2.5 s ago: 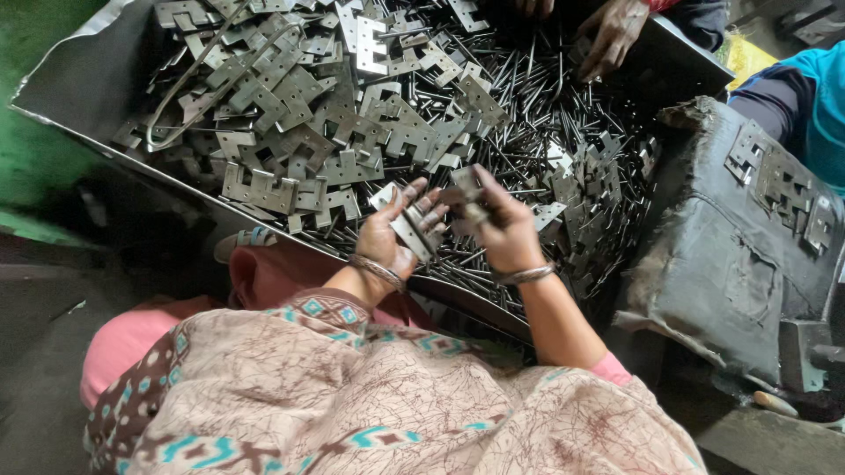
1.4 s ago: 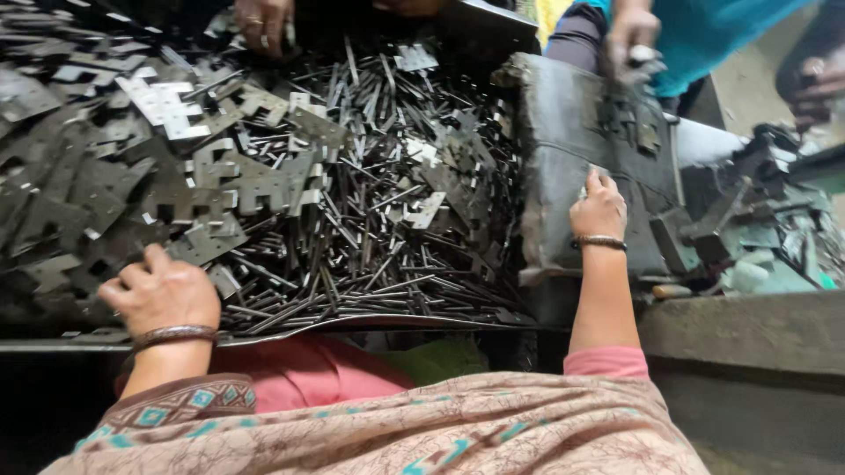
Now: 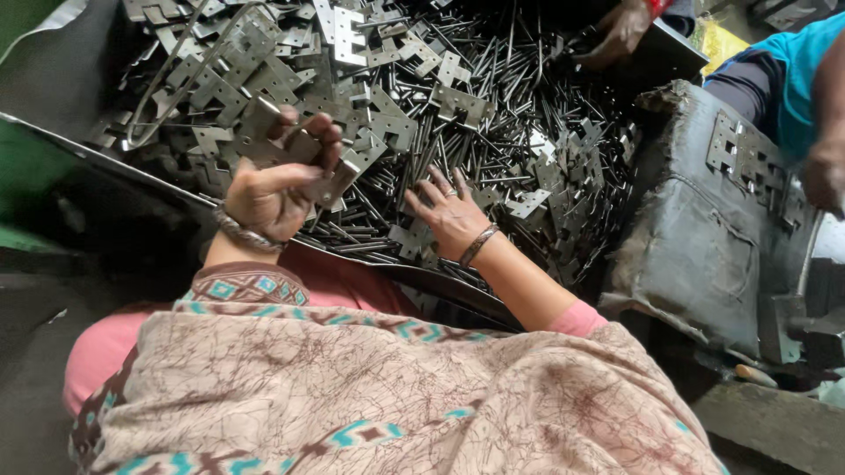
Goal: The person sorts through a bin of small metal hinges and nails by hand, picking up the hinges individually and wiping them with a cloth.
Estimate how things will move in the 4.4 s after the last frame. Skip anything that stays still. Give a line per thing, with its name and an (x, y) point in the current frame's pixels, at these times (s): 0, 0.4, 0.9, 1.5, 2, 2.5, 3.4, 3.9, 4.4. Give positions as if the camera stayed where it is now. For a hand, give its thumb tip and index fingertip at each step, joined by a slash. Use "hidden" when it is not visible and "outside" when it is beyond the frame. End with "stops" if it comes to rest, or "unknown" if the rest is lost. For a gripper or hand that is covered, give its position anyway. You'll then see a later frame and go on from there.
steel hinge leaf: (293, 148) (373, 186) (310, 162) (450, 202) (721, 230) (716, 248) stops
steel hinge leaf: (429, 227) (436, 217) (466, 210) (457, 199) (724, 233) (721, 252) stops
steel hinge leaf: hidden hidden hidden hidden (292, 139) (317, 171) (414, 176) (349, 185) (407, 245)
steel hinge leaf: hidden hidden hidden hidden hidden hidden (500, 222) (504, 199) (414, 249)
left hand: (308, 177)/(293, 127) (381, 182)/(381, 181) (315, 134)/(323, 130) (455, 214)/(441, 206) (308, 173)/(310, 167) (334, 182)/(314, 175) (427, 184)/(418, 165) (372, 174)/(378, 174) (386, 194)/(422, 217)
right hand: (431, 246)/(407, 189) (443, 240)/(425, 221) (503, 227)/(478, 202) (479, 218)/(476, 189) (706, 241)/(734, 223) (436, 238)/(433, 194) (502, 250)/(500, 219) (501, 219)/(504, 197) (419, 280)/(404, 229)

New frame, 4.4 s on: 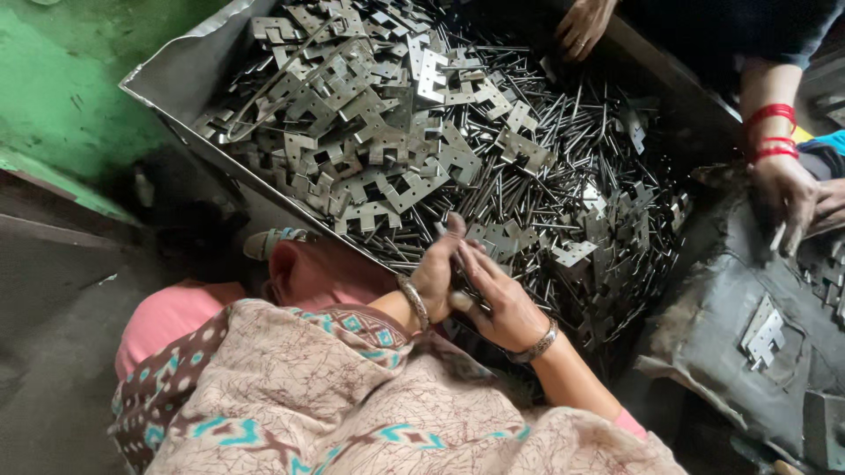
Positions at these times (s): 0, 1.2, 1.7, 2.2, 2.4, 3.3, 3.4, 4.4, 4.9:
steel hinge leaf: (459, 264) (829, 353) stops
steel hinge leaf: (465, 269) (831, 356) stops
steel hinge leaf: hidden (452, 173) (445, 237) (429, 235) (466, 258) (823, 257) (823, 257) (823, 257) hidden
steel hinge leaf: hidden hidden (502, 247) (534, 227) (476, 265) (826, 260) (826, 260) (826, 260) hidden
steel hinge leaf: hidden hidden hidden hidden hidden (401, 220) (423, 209) (424, 217) (592, 243)
steel hinge leaf: hidden hidden hidden hidden hidden hidden (551, 249) (585, 241) (595, 246)
left hand: (448, 213)/(476, 241) (327, 123)/(375, 123) (434, 237)/(434, 236) (425, 208)/(439, 207) (441, 223)/(463, 221) (406, 224)/(403, 207) (439, 218)/(427, 191) (438, 188)/(451, 185) (508, 270)/(506, 234)
right hand: (465, 299)/(462, 248) (493, 278)/(477, 231) (485, 275)/(472, 227) (535, 256)/(542, 244) (476, 285)/(480, 257) (657, 260)/(671, 241) (555, 254)/(569, 220) (582, 242)/(588, 219) (608, 255)/(612, 226)

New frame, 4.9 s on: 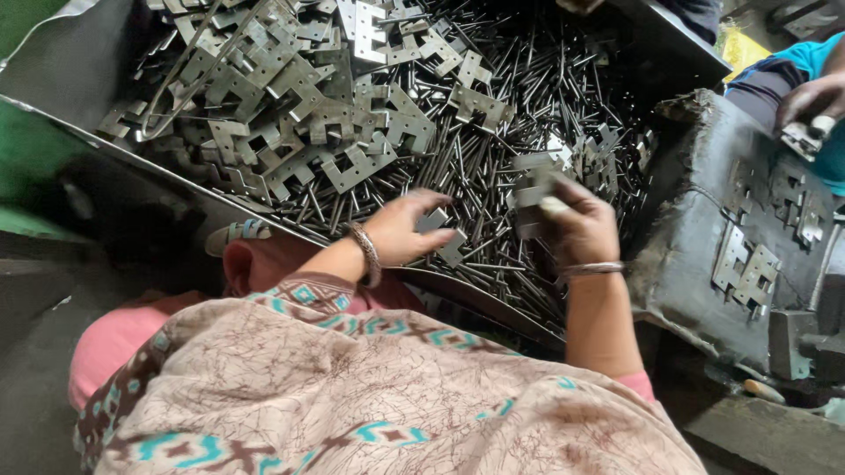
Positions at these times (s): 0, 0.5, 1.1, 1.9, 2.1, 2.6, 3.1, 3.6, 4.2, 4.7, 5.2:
steel hinge leaf: (533, 195) (719, 214) hidden hidden hidden hidden hidden hidden hidden hidden hidden
steel hinge leaf: (536, 198) (722, 214) hidden hidden hidden hidden hidden hidden hidden hidden hidden
steel hinge leaf: (354, 168) (371, 175) (290, 129) (400, 202) (441, 211) (745, 183) (786, 208) hidden hidden hidden hidden
steel hinge leaf: (442, 237) (442, 237) (445, 222) (474, 189) (452, 217) (726, 190) (776, 213) hidden hidden hidden hidden
left hand: (450, 235)/(446, 198) (368, 213)/(366, 177) (319, 148)/(311, 99) (408, 172)/(426, 169) (444, 186)/(453, 188) (258, 209)/(261, 187) (321, 148)/(325, 135) (431, 206)/(431, 169) (351, 281)/(365, 261) (336, 309)/(341, 271) outside
right hand: (549, 205)/(551, 175) (705, 214)/(729, 196) (443, 234)/(443, 199) (470, 207)/(479, 157) (454, 236)/(438, 183) (727, 210)/(761, 178) (773, 204)/(786, 194) (460, 273)/(454, 255) (378, 355)/(355, 368) (361, 368)/(299, 389) (250, 437)/(224, 464)

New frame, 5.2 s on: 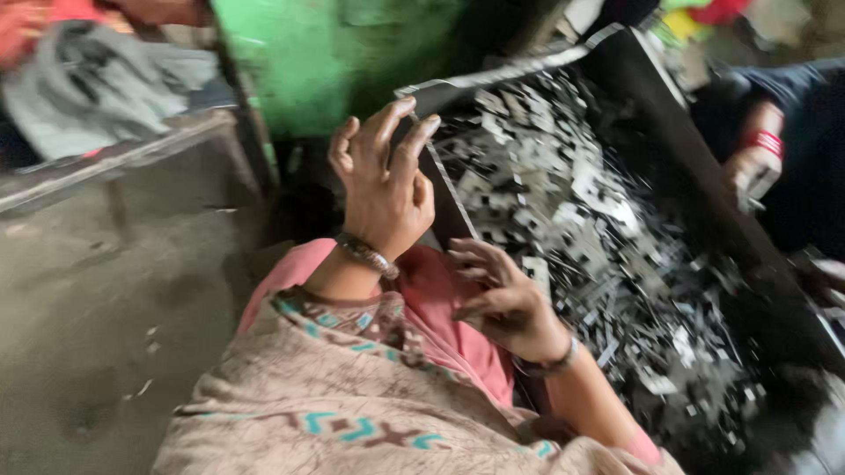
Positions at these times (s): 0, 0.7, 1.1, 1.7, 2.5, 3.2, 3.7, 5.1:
grey cloth rag: (103, 90) (128, 108) (94, 31) (309, 170) (327, 196) (433, 60) (356, 123) (375, 146)
left hand: (409, 170)/(429, 122) (228, 146)/(185, 138) (117, 57)/(100, 50) (322, 145)/(313, 116) (335, 171)/(340, 151) (343, 94)/(436, 85) (363, 135)/(391, 107) (351, 181)/(417, 167)
right hand: (461, 320)/(457, 317) (517, 231)/(517, 183) (418, 185)/(409, 142) (274, 189)/(246, 150) (335, 200)/(316, 145) (458, 26)/(474, 1) (335, 171)/(339, 124) (391, 222)/(386, 155)

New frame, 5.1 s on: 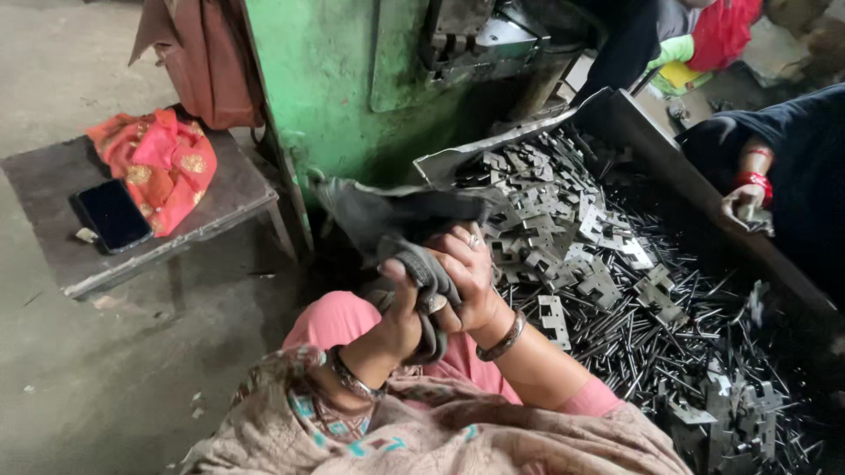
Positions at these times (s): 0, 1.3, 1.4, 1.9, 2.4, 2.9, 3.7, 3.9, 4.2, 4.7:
grey cloth rag: (403, 251) (434, 229) (380, 226) (394, 233) (420, 253) (458, 303) (435, 250) (383, 232) (515, 299) (367, 214)
left hand: (385, 278)/(443, 259) (419, 304)/(428, 270) (422, 303)/(428, 267) (435, 296)/(423, 252) (424, 217)/(395, 204) (453, 278)/(430, 244) (481, 317)/(478, 280) (476, 279)/(462, 249) (507, 343)/(491, 286) (343, 208)/(315, 185)
right hand: (421, 311)/(414, 253) (508, 235)/(507, 184) (460, 297)/(454, 223) (627, 253)/(522, 213) (486, 268)/(421, 243) (535, 251)/(461, 195) (529, 206)/(459, 178) (485, 257)/(441, 228) (531, 206)/(461, 176) (425, 315)/(414, 294)

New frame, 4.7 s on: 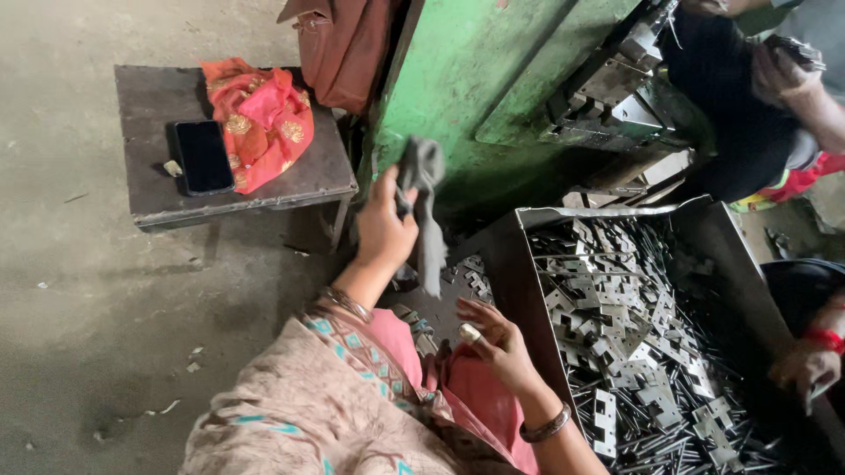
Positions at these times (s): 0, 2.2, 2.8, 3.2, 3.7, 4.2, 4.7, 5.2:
grey cloth rag: (422, 198) hidden (331, 142) stops
long bent wire loop: hidden (564, 240) (564, 240) (540, 234) (658, 287) outside (698, 464) outside
right hand: (469, 331)/(459, 303) (545, 447)/(547, 440) (597, 347)/(600, 319) (532, 257)/(533, 233) (646, 278)/(661, 263) outside outside/(719, 462) outside

